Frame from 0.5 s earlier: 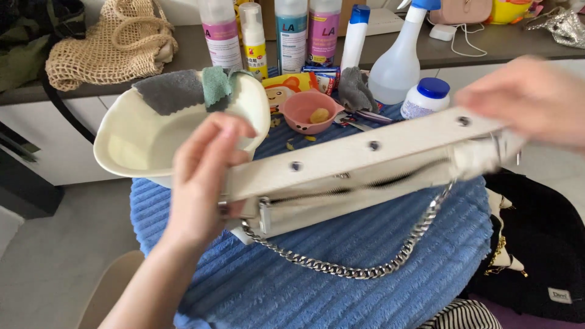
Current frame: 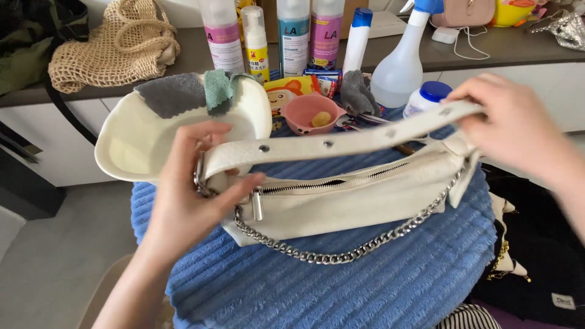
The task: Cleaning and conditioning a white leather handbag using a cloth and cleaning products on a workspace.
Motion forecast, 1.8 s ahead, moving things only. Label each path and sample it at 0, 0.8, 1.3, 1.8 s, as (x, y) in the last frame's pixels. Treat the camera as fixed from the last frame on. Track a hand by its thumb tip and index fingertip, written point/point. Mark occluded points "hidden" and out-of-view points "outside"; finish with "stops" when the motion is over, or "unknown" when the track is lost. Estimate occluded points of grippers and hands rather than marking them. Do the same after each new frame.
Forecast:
white leather handbag with chain: (352, 196) (327, 205) (332, 200) (348, 203)
left hand: (260, 179)/(228, 133) (309, 178)/(284, 193) (296, 200)/(291, 181) (267, 271)/(253, 196)
right hand: (459, 120)/(446, 112) (328, 232)/(322, 191) (380, 189)/(403, 166) (422, 164)/(448, 124)

